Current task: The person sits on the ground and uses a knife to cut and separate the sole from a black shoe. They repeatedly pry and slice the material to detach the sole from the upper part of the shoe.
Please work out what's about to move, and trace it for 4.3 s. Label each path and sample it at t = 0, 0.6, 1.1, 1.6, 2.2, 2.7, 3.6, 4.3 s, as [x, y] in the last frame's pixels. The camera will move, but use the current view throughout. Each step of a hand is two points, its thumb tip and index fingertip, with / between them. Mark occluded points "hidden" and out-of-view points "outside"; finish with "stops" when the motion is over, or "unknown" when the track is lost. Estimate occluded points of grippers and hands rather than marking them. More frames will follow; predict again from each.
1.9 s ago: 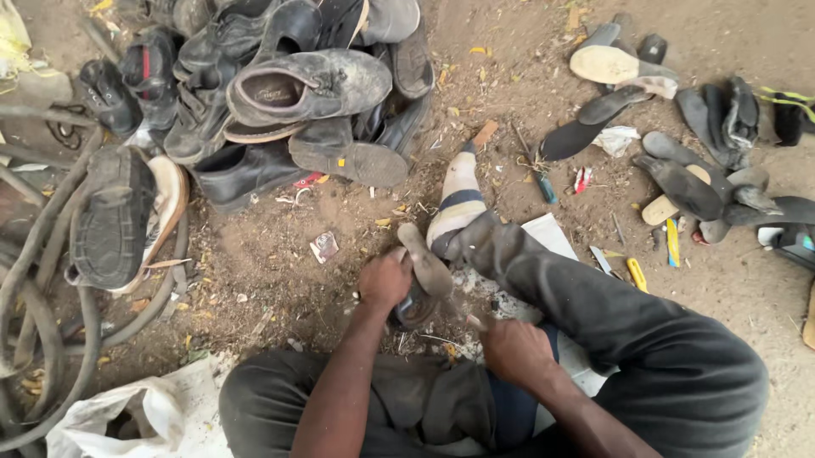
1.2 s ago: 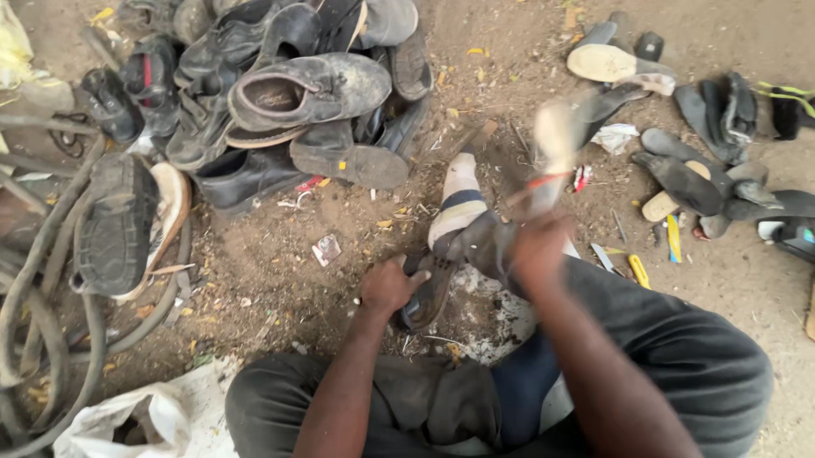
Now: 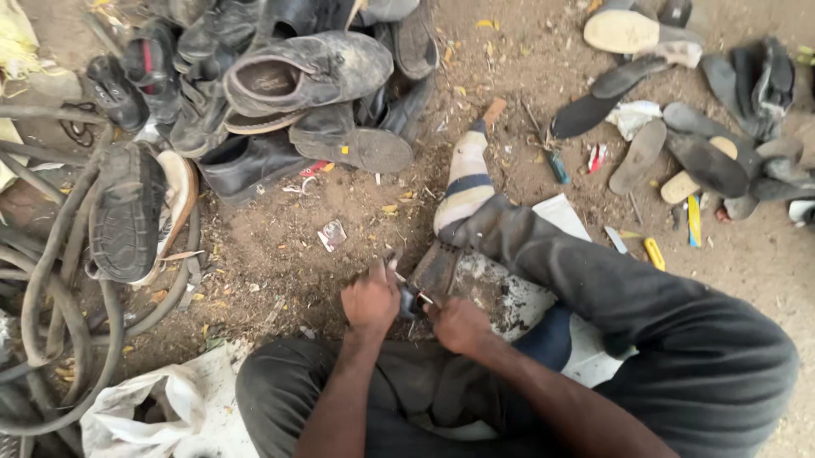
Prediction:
knife: [414, 290] [423, 288] [418, 302] [417, 318] [467, 302] [506, 289] [496, 287] [511, 291]
black shoe upper: [405, 300] [427, 328] [417, 346] [423, 373] [726, 209] hidden hidden hidden
brown shoe sole: [433, 274] [446, 284] [446, 284] [446, 284] [446, 284] [420, 315] hidden hidden
dusty grey-black lace-up shoe: [308, 74] [308, 74] [308, 74] [308, 74] [308, 74] [308, 74] [341, 158] [367, 206]
black strap shoe: [352, 144] [352, 144] [352, 144] [352, 144] [352, 144] [352, 144] [308, 200] [409, 246]
left hand: [386, 267]/[376, 262] [410, 321]/[396, 328] [409, 337]/[398, 341] [409, 381]/[404, 383] [526, 303]/[524, 259] [397, 326]/[392, 330] [403, 299]/[394, 284] [381, 288]/[331, 279]
right hand: [424, 308]/[434, 313] [446, 311]/[448, 306] [443, 323]/[433, 299] [451, 345]/[444, 327] [508, 345]/[506, 325] [527, 330]/[524, 313] [513, 319]/[506, 305] [524, 326]/[520, 302]

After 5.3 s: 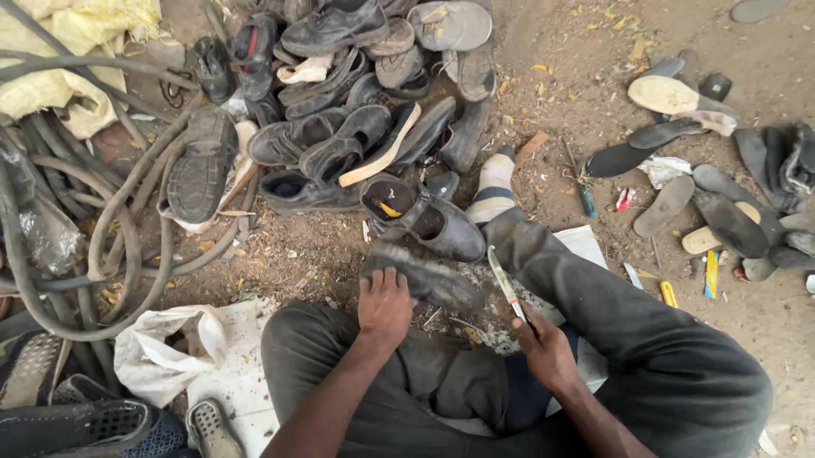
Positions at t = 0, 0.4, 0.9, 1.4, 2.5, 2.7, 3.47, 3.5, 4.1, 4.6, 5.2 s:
knife: [508, 289] [505, 293] [531, 311] [539, 335] [465, 279] [469, 287] [459, 305] [458, 302] [465, 352] [475, 351] [488, 351]
dusty grey-black lace-up shoe: [420, 277] [425, 270] [477, 286] [466, 213] [462, 238] [459, 241] [459, 247] [460, 248] [472, 273] [475, 270] [482, 273]
left hand: [404, 289]/[396, 279] [400, 284]/[396, 270] [478, 323]/[476, 313] [448, 238]/[444, 229] [447, 271]/[450, 267] [446, 266]/[445, 262] [450, 269]/[447, 266] [451, 270]/[449, 268] [464, 289]/[467, 289] [478, 278]/[481, 276] [485, 311]/[480, 316]
right hand: [515, 323]/[519, 300] [513, 326]/[517, 302] [544, 375]/[542, 342] [551, 390]/[551, 358] [471, 300]/[475, 289] [473, 304]/[477, 289] [459, 318]/[456, 325] [458, 320]/[456, 326] [465, 356]/[467, 344] [451, 316]/[437, 320] [487, 366]/[478, 375]

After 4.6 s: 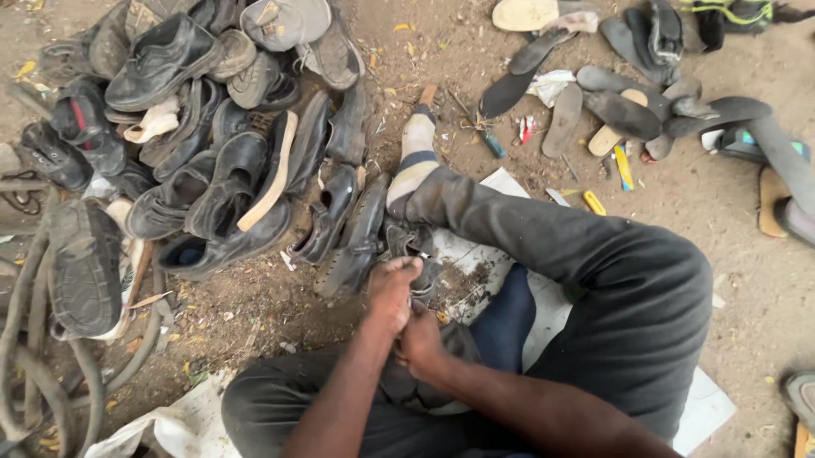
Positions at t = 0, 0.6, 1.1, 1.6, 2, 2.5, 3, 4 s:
knife: [444, 330] [455, 324] [445, 257] [426, 265] [412, 271] [432, 263] [415, 321] [438, 330]
dusty grey-black lace-up shoe: [413, 254] [419, 255] [371, 260] [360, 255] [369, 250] [398, 248] [374, 253] [422, 262]
left hand: [419, 260]/[421, 257] [436, 289]/[434, 296] [420, 251]/[412, 251] [401, 235]/[403, 238] [366, 225]/[374, 238] [419, 258]/[406, 246] [388, 249]/[391, 244] [421, 259]/[412, 280]
right hand: [407, 308]/[396, 317] [458, 339]/[454, 351] [448, 266]/[455, 262] [424, 277]/[429, 267] [412, 284]/[419, 278] [432, 275]/[434, 267] [422, 334]/[425, 322] [442, 366]/[443, 344]

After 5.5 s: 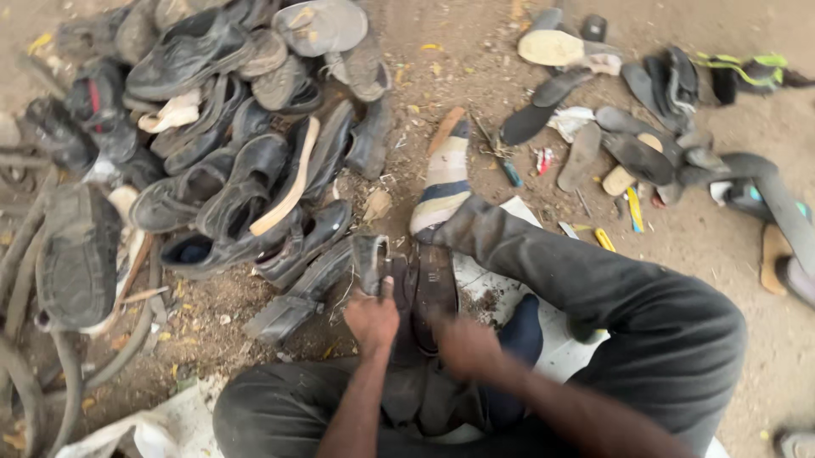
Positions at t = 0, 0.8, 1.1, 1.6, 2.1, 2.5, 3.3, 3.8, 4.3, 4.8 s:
knife: hidden [416, 337] [450, 361] [442, 335] [437, 314] [432, 302] [468, 272] [491, 255] [471, 271] [443, 292]
dusty grey-black lace-up shoe: [379, 277] [341, 361] [348, 371] [242, 432] [401, 262] [398, 273] outside stops
dark shoe sole: [436, 290] [436, 290] [436, 290] [436, 290] [436, 290] [436, 290] [416, 296] hidden hidden hidden
black strap shoe: [301, 293] [301, 293] [301, 293] [301, 293] [301, 293] [301, 293] [301, 293] [301, 293] [360, 271] [388, 277]
left hand: [388, 280]/[373, 298] [346, 355]/[342, 353] [348, 371]/[345, 363] [281, 399]/[276, 397] [421, 303]/[379, 269] [383, 319]/[364, 296] [421, 268]/[388, 271] [270, 429]/[261, 406] [336, 293]/[317, 283] [398, 310]/[381, 311]
right hand: [436, 331]/[433, 306] [454, 365]/[443, 351] [487, 377]/[464, 350] [514, 403]/[496, 388] [456, 335]/[453, 325] [458, 320]/[447, 305] [475, 296]/[475, 285] [492, 292]/[495, 278] [476, 303]/[479, 283] [466, 321]/[467, 307]

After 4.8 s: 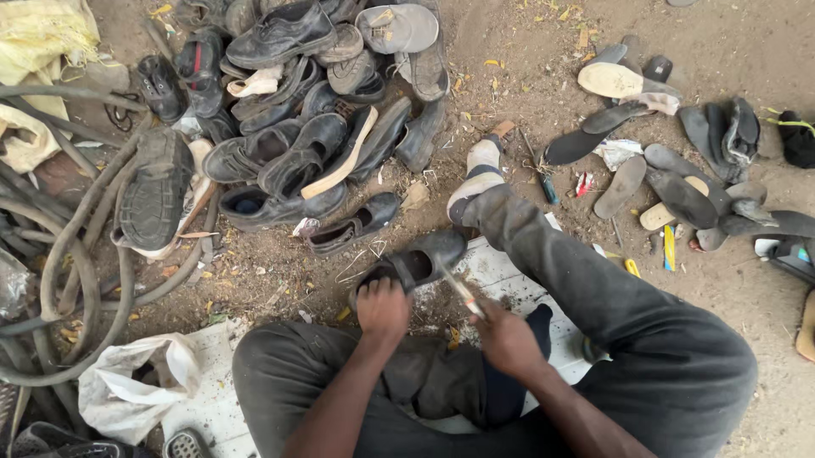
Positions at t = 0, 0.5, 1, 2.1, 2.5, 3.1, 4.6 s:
knife: [458, 288] [443, 279] [432, 293] [429, 335] [448, 342] [467, 359] [445, 296]
black strap shoe: [410, 265] [415, 256] [418, 253] [425, 260] [442, 270] [460, 279] [405, 265]
left hand: [413, 296]/[397, 294] [422, 277]/[414, 282] [420, 271]/[404, 280] [426, 291]/[412, 304] [440, 297]/[433, 316] [460, 298]/[455, 287] [423, 262]/[416, 262]
right hand: [475, 318]/[479, 306] [442, 306]/[441, 286] [430, 301]/[427, 308] [426, 342]/[428, 343] [444, 363]/[446, 359] [460, 375]/[459, 368] [443, 302]/[447, 300]

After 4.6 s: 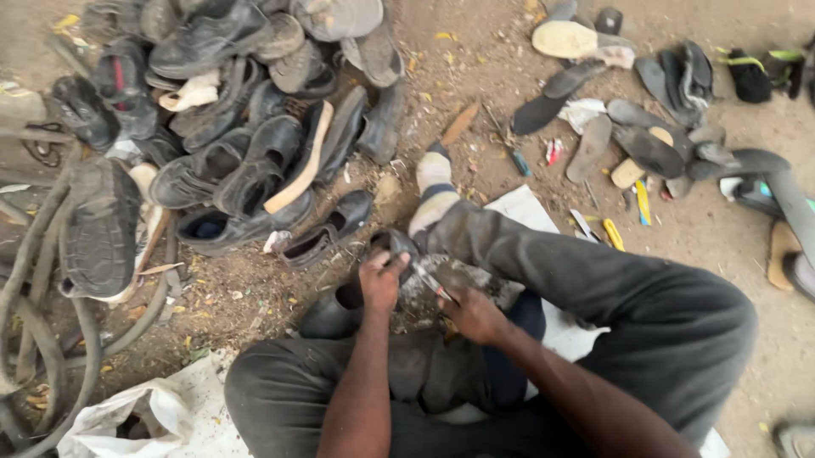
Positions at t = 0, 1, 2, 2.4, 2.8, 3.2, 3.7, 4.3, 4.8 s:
knife: [434, 285] [423, 282] [395, 322] [404, 336] [442, 302] [434, 283] [427, 337] [406, 380] [406, 248]
black strap shoe: [388, 261] [379, 252] [377, 265] [370, 266] [392, 242] [392, 244] [400, 261] [400, 270] [390, 256]
left hand: [406, 255]/[399, 256] [411, 270]/[393, 264] [377, 261]/[371, 267] [371, 306]/[356, 291] [413, 268]/[406, 265] [413, 271]/[407, 270] [407, 271]/[407, 268] [398, 264]/[394, 259] [395, 268]/[381, 272]
right hand: [433, 292]/[437, 289] [422, 288]/[419, 276] [403, 343]/[409, 338] [417, 355]/[420, 349] [448, 323]/[453, 319] [431, 299]/[433, 286] [428, 347]/[429, 334] [424, 405]/[428, 403] [410, 265]/[408, 250]

